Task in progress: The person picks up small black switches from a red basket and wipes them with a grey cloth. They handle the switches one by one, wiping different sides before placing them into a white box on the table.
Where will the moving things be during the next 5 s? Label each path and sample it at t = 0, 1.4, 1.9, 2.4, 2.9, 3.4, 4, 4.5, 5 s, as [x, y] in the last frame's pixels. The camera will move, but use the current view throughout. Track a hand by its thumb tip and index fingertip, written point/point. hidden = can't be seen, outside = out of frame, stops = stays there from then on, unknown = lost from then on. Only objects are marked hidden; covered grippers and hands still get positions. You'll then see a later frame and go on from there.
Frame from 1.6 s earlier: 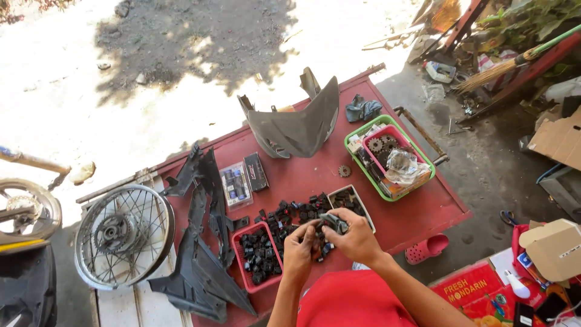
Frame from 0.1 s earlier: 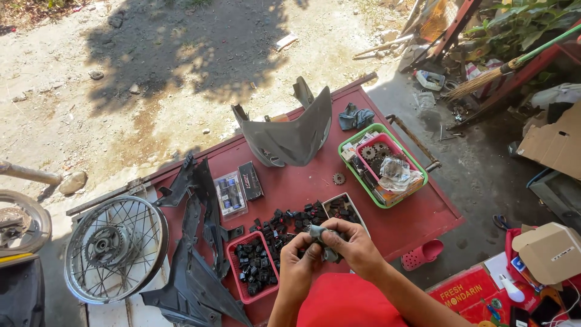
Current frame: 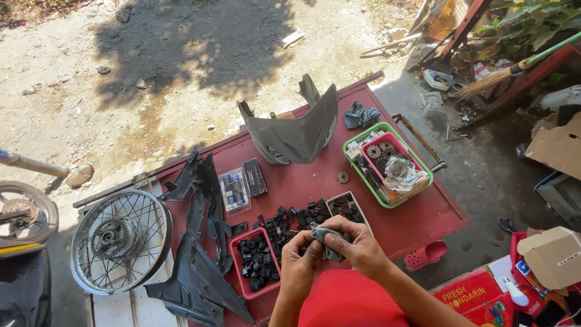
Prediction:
grey cloth: [327, 242] [328, 251] [334, 255] [334, 263] [334, 253] [329, 263] [333, 269] [329, 271] [327, 271]
left hand: [320, 243]/[325, 241] [320, 245]/[323, 246] [328, 251]/[327, 255] [329, 255]/[327, 260] [323, 254]/[319, 258] [315, 258]/[319, 257] [319, 252]/[318, 253] [323, 254]/[322, 256] [319, 249]/[317, 251]
right hand: [327, 239]/[320, 236] [326, 250]/[318, 234] [327, 251]/[334, 248] [327, 261]/[335, 260] [333, 253]/[331, 243] [325, 260]/[325, 245] [331, 245]/[323, 241] [325, 262]/[330, 260] [322, 253]/[334, 257]

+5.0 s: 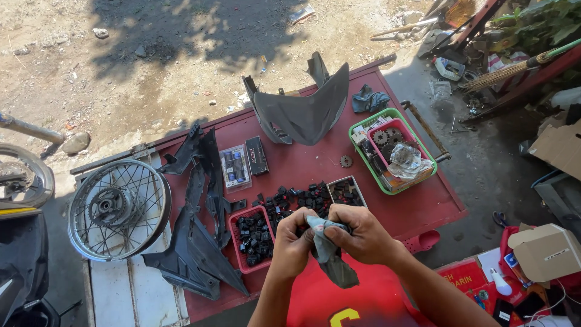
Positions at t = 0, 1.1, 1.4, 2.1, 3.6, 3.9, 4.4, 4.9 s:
grey cloth: [330, 249] [328, 190] [334, 182] [332, 176] [336, 182] [332, 177] [346, 193] [343, 182]
black switch with red button: hidden hidden [307, 180] [309, 181] [313, 189] [315, 192] [323, 192] [326, 190]
left hand: [323, 227]/[321, 229] [313, 193]/[314, 189] [294, 183]/[306, 193] [309, 189]/[305, 182] [323, 196]/[315, 182] [324, 197]/[316, 182] [327, 200]/[322, 186] [334, 198]/[329, 183]
right hand: [327, 231]/[338, 235] [329, 192]/[325, 181] [337, 185]/[333, 167] [356, 166]/[342, 158] [333, 179]/[330, 177] [332, 192]/[324, 193] [333, 200]/[335, 190] [347, 178]/[341, 177]

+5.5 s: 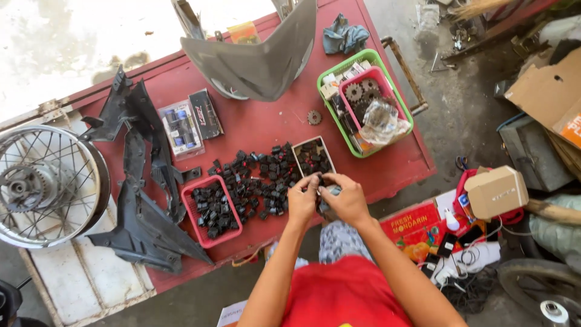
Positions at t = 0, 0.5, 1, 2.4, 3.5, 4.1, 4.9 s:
grey cloth: [330, 196] [331, 167] [309, 218] [304, 312] [308, 290] [310, 275] [287, 285]
black switch with red button: hidden hidden hidden [279, 281] [278, 300] [282, 280] [270, 282]
black switch with red button: hidden hidden hidden [252, 309] [252, 320] [264, 303] [241, 318]
left hand: [317, 179]/[320, 177] [308, 167]/[309, 159] [288, 201]/[286, 169] [282, 298]/[282, 272] [280, 303]/[289, 293] [284, 278]/[285, 271] [272, 283]/[261, 284]
right hand: [320, 191]/[322, 177] [322, 165]/[324, 155] [287, 209]/[290, 197] outside/[293, 292] [283, 298]/[295, 282] [297, 260]/[311, 277] [316, 290]/[271, 241]

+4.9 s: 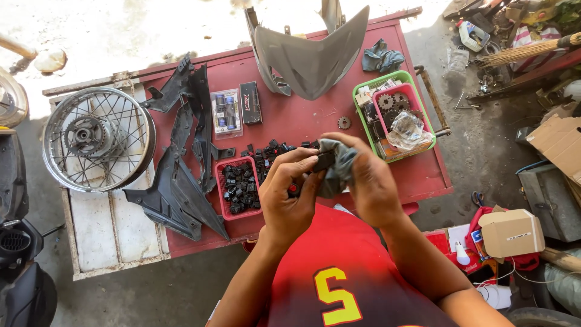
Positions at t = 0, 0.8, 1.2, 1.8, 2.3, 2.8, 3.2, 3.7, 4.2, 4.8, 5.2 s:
grey cloth: [337, 165] [333, 164] [339, 177] [335, 175] [351, 182] [342, 187] [339, 187] [342, 177] [346, 171] [355, 180] [352, 179]
black switch with red button: [323, 162] [316, 164] [320, 170] [317, 167] [322, 171] [320, 174] [317, 182] [318, 177] [332, 172] [342, 174] [344, 172]
black switch with red button: [294, 188] [293, 188] [297, 195] [297, 189] [291, 188] [288, 192] [295, 196] [294, 199] [301, 187] [318, 165] [326, 154]
left hand: [323, 165]/[317, 159] [324, 171]/[318, 151] [324, 175]/[327, 159] [320, 170]/[321, 155] [320, 181]/[320, 163] [321, 179]/[318, 164] [331, 182]/[322, 165] [325, 176]/[322, 160] [335, 176]/[332, 163] [345, 175]/[344, 171] [343, 167]/[341, 170]
right hand: [366, 155]/[325, 137] [341, 153]/[323, 137] [332, 172]/[330, 164] [327, 172]/[323, 162] [359, 163]/[348, 156] [335, 177]/[336, 171] [326, 187]/[325, 174] [348, 176]/[336, 151] [340, 171]/[342, 149] [349, 172]/[350, 168] [353, 166]/[351, 165]

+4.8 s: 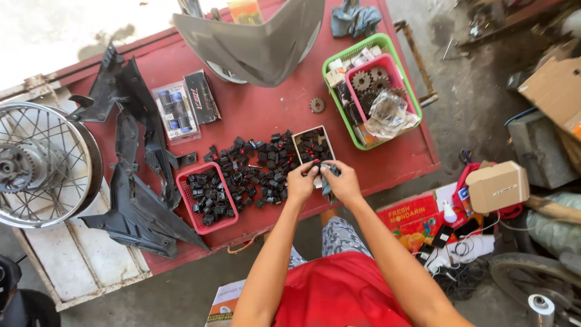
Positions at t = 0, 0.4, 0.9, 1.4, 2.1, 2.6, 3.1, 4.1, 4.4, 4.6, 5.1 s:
grey cloth: [329, 178] [327, 169] [324, 186] [295, 262] [297, 302] [298, 319] [300, 295] [290, 306] [309, 306] [310, 306] [315, 297]
black switch with red button: [254, 256] [269, 224] [283, 192] [267, 264] [265, 310] [261, 321] [271, 314] [261, 311] [279, 287] [281, 298] [286, 290]
left hand: [318, 169]/[316, 163] [316, 156]/[314, 158] [297, 195]/[290, 177] [282, 265]/[270, 263] [263, 317]/[259, 294] [257, 323]/[258, 302] [259, 316]/[265, 300] [253, 316]/[255, 292] [272, 284]/[277, 278] [278, 302]/[274, 288] [277, 286]/[289, 282]
right hand: [321, 170]/[321, 163] [327, 154]/[325, 152] [327, 177]/[328, 156] [295, 256]/[291, 231] [283, 306]/[280, 281] [281, 304]/[275, 294] [286, 271]/[284, 265] [280, 284]/[276, 277] [299, 285]/[291, 279] [301, 284]/[293, 275] [301, 277]/[301, 269]

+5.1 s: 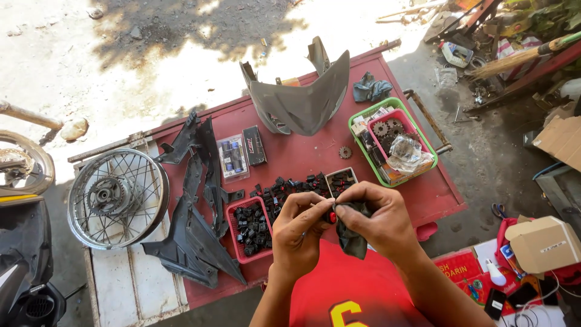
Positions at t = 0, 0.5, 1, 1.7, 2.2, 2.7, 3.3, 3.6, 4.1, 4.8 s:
grey cloth: [351, 229] [344, 225] [334, 202] [333, 200] [363, 189] [361, 211] [322, 221] [316, 209] stops
black switch with red button: [330, 216] [331, 213] [323, 203] [319, 191] [343, 180] [350, 197] hidden hidden hidden hidden
left hand: [323, 221]/[333, 201] [321, 223]/[330, 200] [324, 213]/[323, 196] [323, 198]/[317, 181] [345, 190]/[344, 177] [355, 199]/[350, 195] [314, 226]/[311, 223] [309, 220]/[307, 218] [304, 215]/[302, 212] [306, 199]/[301, 189]
right hand: [341, 213]/[340, 206] [337, 207]/[336, 199] [334, 202]/[327, 190] [336, 189]/[324, 178] [369, 181]/[358, 171] [359, 201]/[356, 196] [322, 213]/[320, 211] [312, 210]/[317, 202] [318, 206]/[320, 206] [316, 195]/[312, 194]

